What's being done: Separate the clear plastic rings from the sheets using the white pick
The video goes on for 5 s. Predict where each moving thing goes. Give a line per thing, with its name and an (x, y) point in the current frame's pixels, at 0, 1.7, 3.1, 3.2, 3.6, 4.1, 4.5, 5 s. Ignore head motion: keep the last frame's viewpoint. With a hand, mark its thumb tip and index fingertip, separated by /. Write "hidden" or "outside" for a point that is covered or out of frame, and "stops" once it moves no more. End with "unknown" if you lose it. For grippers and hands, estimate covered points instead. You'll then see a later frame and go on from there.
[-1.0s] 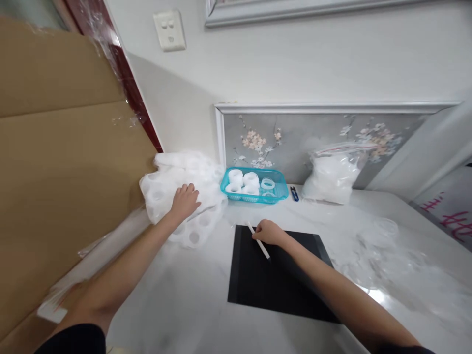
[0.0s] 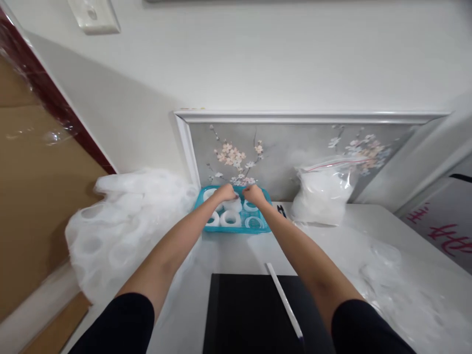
white pick: (285, 301) (285, 301) (285, 321) (285, 338) (198, 303) (187, 306) (139, 342) (153, 347)
pile of white ring sheets: (129, 228) (129, 228) (145, 243) (144, 243) (136, 246) (135, 248) (125, 262) (133, 258)
right hand: (244, 193)/(242, 194) (233, 199)/(232, 195) (281, 312)/(282, 321) (273, 316)/(272, 325) (171, 305)/(171, 302) (153, 316)/(156, 308) (78, 350)/(102, 349) (99, 345)/(120, 329)

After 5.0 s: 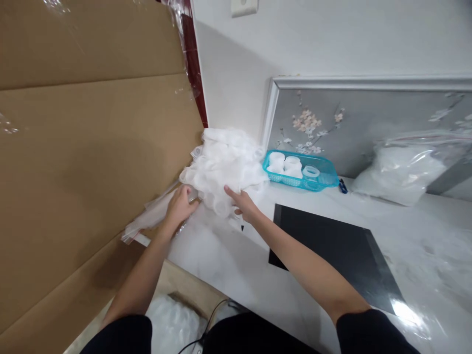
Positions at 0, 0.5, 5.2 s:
white pick: (241, 209) hidden (265, 236)
left hand: (196, 200)/(192, 193) (175, 206)/(169, 209) unknown
right hand: (223, 191)/(227, 194) (237, 132)/(239, 137) (246, 218)/(252, 221)

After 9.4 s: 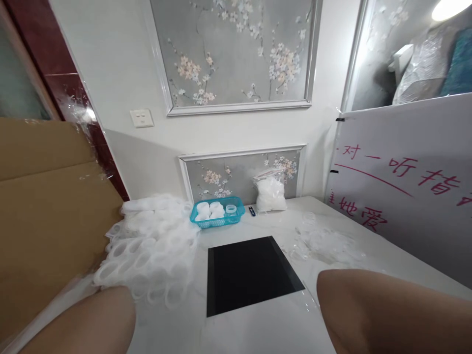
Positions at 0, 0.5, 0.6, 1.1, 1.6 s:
white pick: hidden hidden hidden (225, 277) (205, 290)

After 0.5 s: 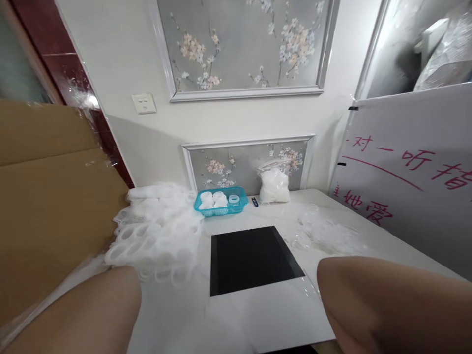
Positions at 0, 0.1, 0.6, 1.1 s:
white pick: hidden hidden (226, 263) (206, 275)

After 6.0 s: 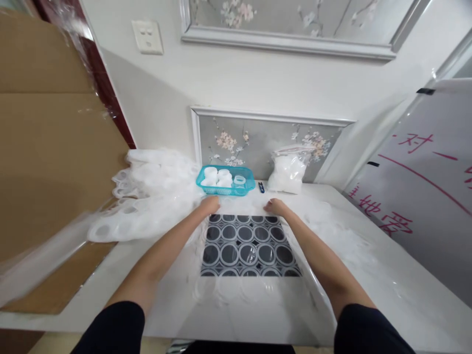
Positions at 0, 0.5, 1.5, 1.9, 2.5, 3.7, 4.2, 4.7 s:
white pick: hidden hidden (236, 244) (236, 252) (236, 291) hidden hidden (263, 256)
translucent sheet of rings: (247, 248) (245, 237) (250, 242) stops
left hand: (225, 202)/(220, 202) (218, 189)/(219, 189) (210, 295)/(212, 277) (215, 295)/(215, 276) (215, 292)/(210, 287) unknown
right hand: (265, 208)/(268, 207) (268, 188)/(269, 186) (228, 246)/(228, 253) (226, 254)/(228, 261) (219, 285)/(216, 285) unknown

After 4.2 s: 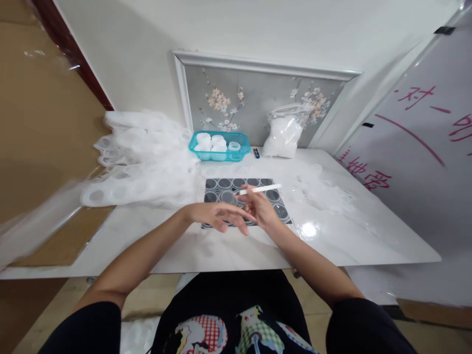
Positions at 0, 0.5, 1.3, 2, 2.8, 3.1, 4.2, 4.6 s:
white pick: hidden (256, 208) (253, 212) (284, 206) (271, 213) (272, 213) (292, 211) (278, 236)
left hand: (232, 232)/(255, 223) (219, 249)/(230, 225) (220, 249)/(230, 227) (222, 254)/(231, 229) (246, 260)/(247, 234) (246, 258)/(247, 233) (271, 255)/(266, 231) (273, 258)/(266, 230)

